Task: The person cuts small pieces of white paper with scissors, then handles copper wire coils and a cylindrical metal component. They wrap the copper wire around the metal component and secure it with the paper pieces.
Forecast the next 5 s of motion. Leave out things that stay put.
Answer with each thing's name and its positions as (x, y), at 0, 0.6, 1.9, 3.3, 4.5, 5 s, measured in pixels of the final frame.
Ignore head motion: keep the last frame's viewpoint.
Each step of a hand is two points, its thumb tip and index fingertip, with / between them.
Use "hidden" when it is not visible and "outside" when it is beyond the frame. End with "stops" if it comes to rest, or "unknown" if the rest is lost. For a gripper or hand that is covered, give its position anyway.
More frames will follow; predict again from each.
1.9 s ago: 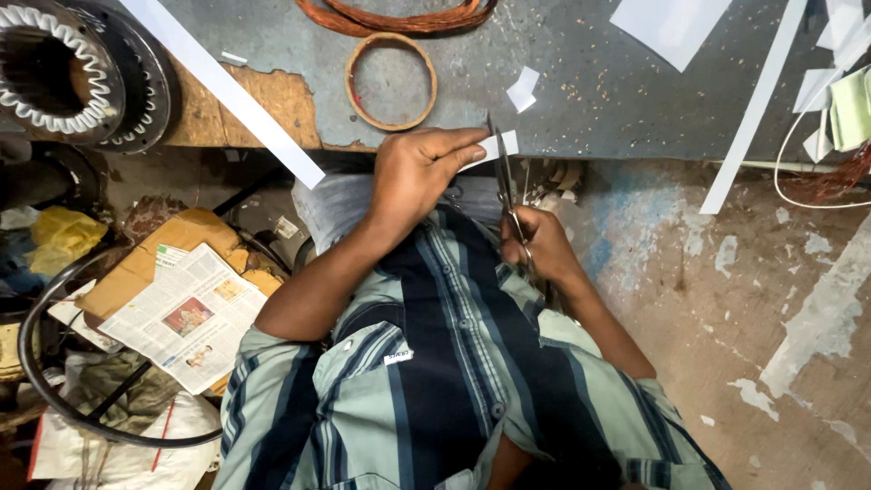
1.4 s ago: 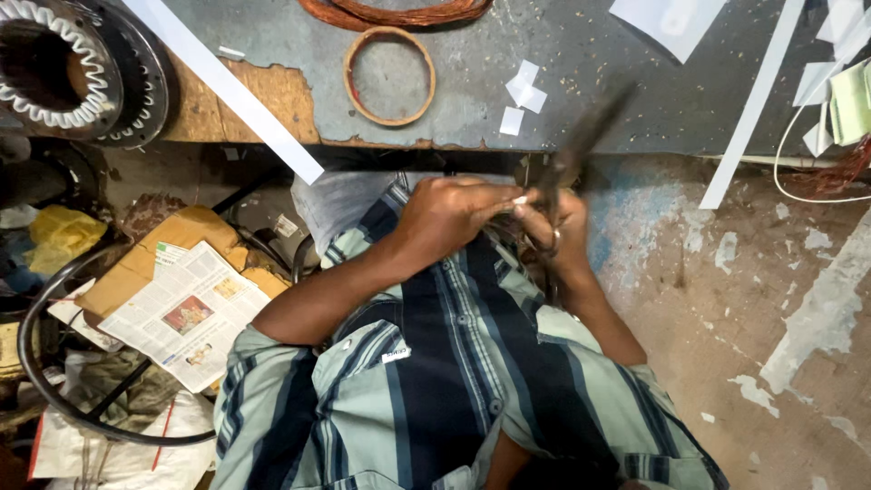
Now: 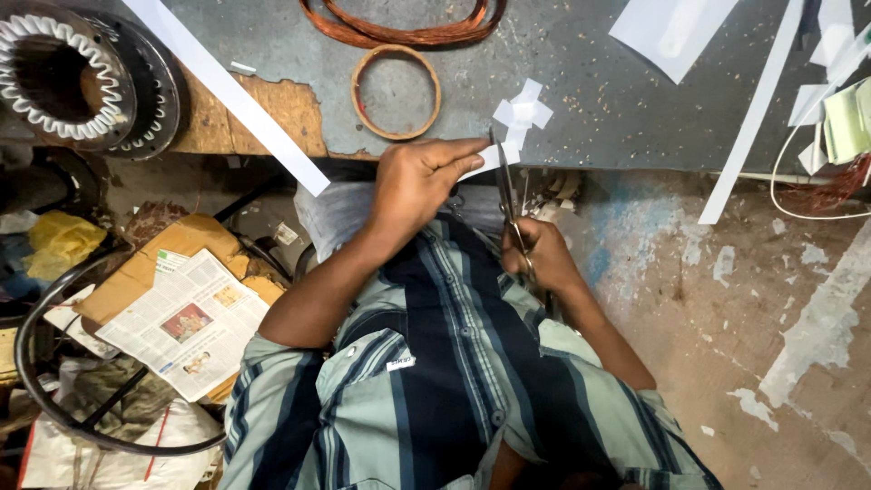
large dark metal scissors: (508, 201) (518, 201) (511, 193) (503, 202) (576, 182) (512, 208)
short white paper strip: (487, 158) (490, 155) (487, 159) (477, 157) (518, 218) (481, 154)
left hand: (479, 161)/(482, 139) (472, 160)/(474, 140) (482, 158)/(485, 138) (464, 160)/(463, 142) (507, 224)/(522, 205) (458, 159)/(463, 141)
right hand: (504, 261)/(509, 249) (507, 256)/(513, 248) (506, 254)/(515, 246) (499, 264)/(506, 253) (527, 219)/(528, 221) (498, 260)/(507, 250)

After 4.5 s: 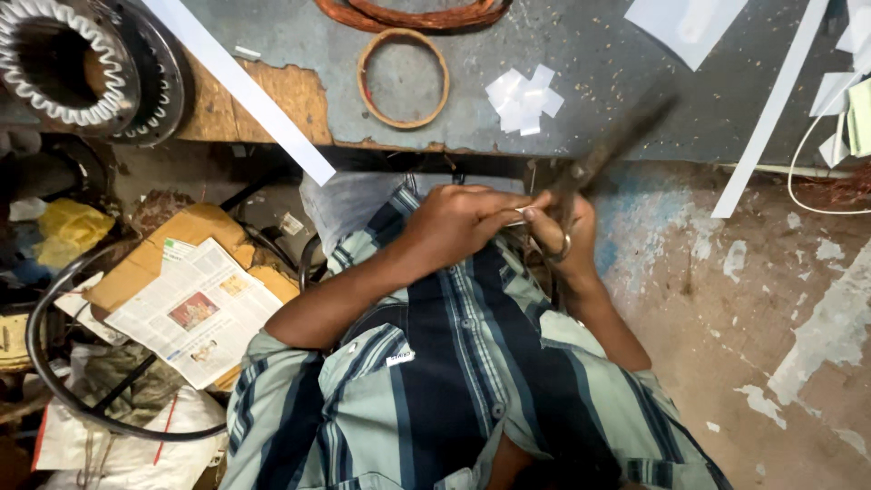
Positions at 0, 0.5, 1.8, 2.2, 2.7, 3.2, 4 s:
large dark metal scissors: (581, 174) (515, 201) (512, 192) (510, 190) (512, 196) (508, 195) (573, 163)
short white paper strip: (521, 211) (484, 146) (488, 142) (491, 144) (485, 143) (481, 152) (508, 193)
left hand: (510, 217)/(526, 198) (460, 151)/(465, 133) (470, 143)/(475, 124) (477, 145)/(484, 126) (476, 142)/(481, 123) (491, 148)/(481, 135) (509, 195)/(516, 182)
right hand: (530, 212)/(531, 214) (501, 255)/(511, 244) (507, 248)/(512, 246) (499, 247)/(511, 241) (504, 252)/(510, 249) (506, 244)/(510, 246) (527, 207)/(530, 205)

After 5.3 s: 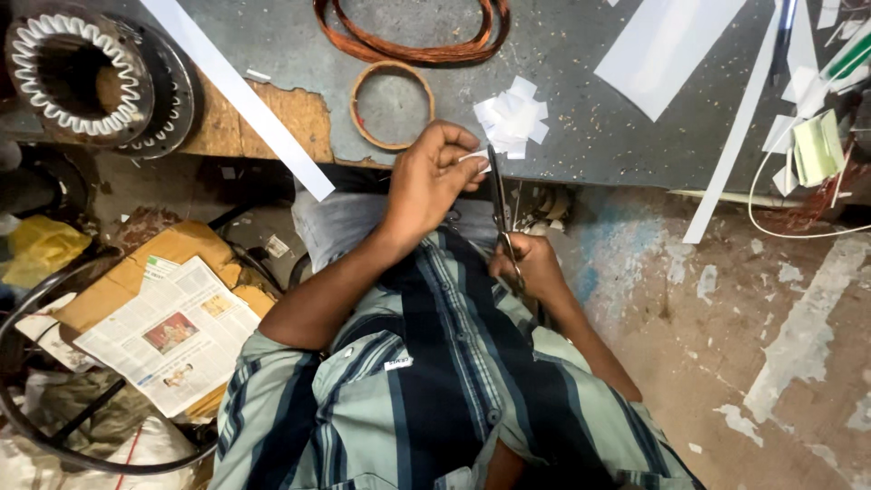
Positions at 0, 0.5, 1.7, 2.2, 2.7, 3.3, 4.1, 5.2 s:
large dark metal scissors: (499, 215) (569, 201) (505, 226) (502, 216) (505, 215) (499, 217) (538, 215) (584, 193)
short white paper strip: (475, 158) (505, 213) (490, 169) (487, 167) (486, 165) (482, 160) (538, 148) hidden
left hand: (483, 166)/(475, 147) (485, 214)/(495, 198) (475, 171)/(483, 154) (476, 169)/(481, 151) (475, 166)/(483, 149) (479, 165)/(483, 151) (533, 159)/(545, 121) (517, 147)/(537, 124)
right hand: (491, 260)/(498, 261) (519, 241)/(520, 239) (494, 268)/(503, 265) (485, 264)/(499, 261) (499, 258)/(503, 263) (491, 263)/(498, 262) (512, 256)/(517, 251) (544, 231)/(549, 223)

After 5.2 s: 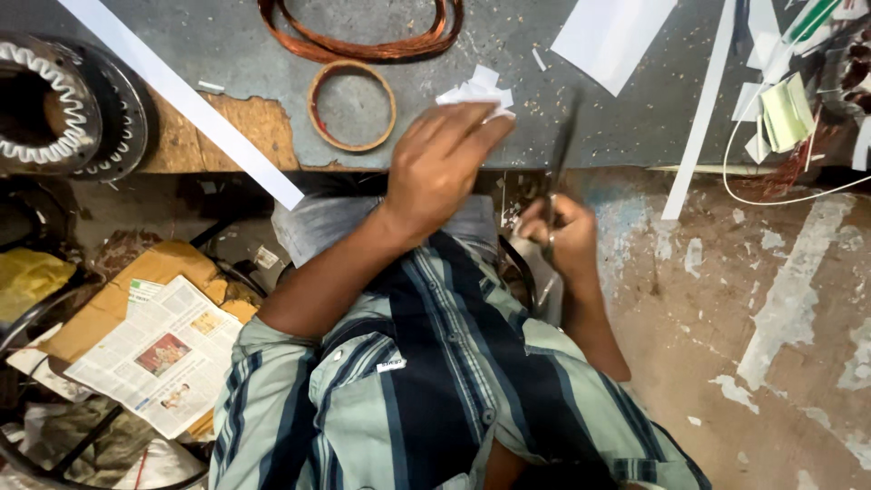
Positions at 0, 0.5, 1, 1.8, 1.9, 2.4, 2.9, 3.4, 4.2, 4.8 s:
large dark metal scissors: (555, 184) (620, 86) (593, 53) (534, 136) stops
long white paper strip: (182, 98) (182, 98) (182, 98) (182, 98) (182, 98) (238, 119) (201, 106) (241, 119) (237, 93) (237, 93)
left hand: (484, 143)/(500, 119) (535, 140)/(549, 120) (509, 129)/(519, 80) (438, 171)/(439, 144) (441, 177)/(440, 149) (337, 206)/(341, 177) (256, 154)/(261, 127) (279, 215)/(295, 196) (234, 208)/(237, 176) (287, 343)/(278, 347)
right hand: (523, 224)/(527, 215) (595, 159)/(619, 135) (592, 118)/(611, 85) (496, 389)/(455, 362) (468, 404)/(418, 415) (416, 445)/(354, 423) (405, 408)/(322, 421) (324, 434)/(261, 413) (313, 251)/(279, 232) (257, 247)/(251, 225)

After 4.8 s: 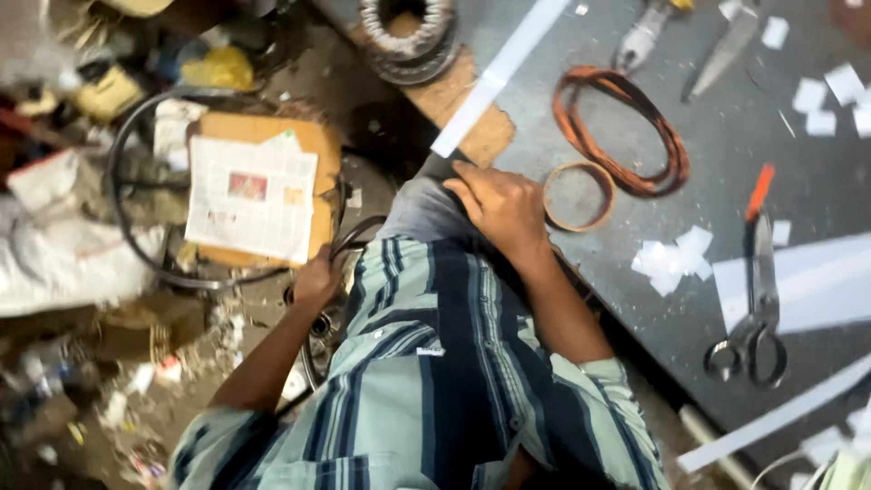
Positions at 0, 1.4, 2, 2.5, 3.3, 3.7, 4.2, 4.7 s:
shiny silver scissors: hidden hidden hidden outside outside (662, 5) stops
bright copper wire coil bundle: (619, 132) (619, 132) (619, 132) (619, 132) (619, 132) (765, 127) (763, 147) (778, 151)
left hand: (345, 253)/(333, 249) outside outside (417, 121)/(439, 113) (669, 75)/(689, 58) (739, 65)/(750, 58) (713, 66)/(749, 51) (739, 69)/(763, 47)
right hand: (450, 186)/(461, 171) (440, 301)/(444, 287) (399, 309)/(389, 289) (541, 270)/(546, 246) (743, 265)/(752, 256) (797, 139)/(825, 117) (797, 145)/(827, 111) (791, 112)/(819, 84)

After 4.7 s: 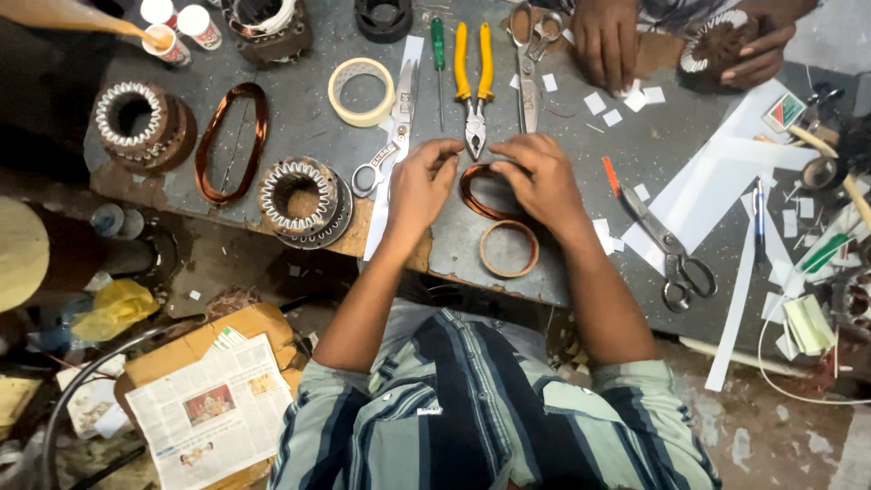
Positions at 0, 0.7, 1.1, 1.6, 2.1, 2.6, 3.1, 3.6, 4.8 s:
bright copper wire coil bundle: (506, 192) (519, 190) (518, 188) (521, 187) (524, 187) (525, 190) (533, 189) (533, 188) (534, 181)
left hand: (454, 161)/(456, 144) (475, 175)/(476, 153) (456, 168)/(466, 161) (460, 175)/(464, 166) (463, 199)/(465, 170) (379, 228)/(375, 219) (465, 212)/(461, 202) (523, 163)/(523, 161) (507, 167)/(512, 174)
right hand: (495, 169)/(495, 149) (486, 166)/(489, 158) (487, 163)/(487, 156) (486, 164)/(484, 157) (484, 165)/(487, 156) (516, 157)/(514, 153) (568, 163)/(572, 152) (559, 163)/(562, 156) (590, 163)/(580, 145)

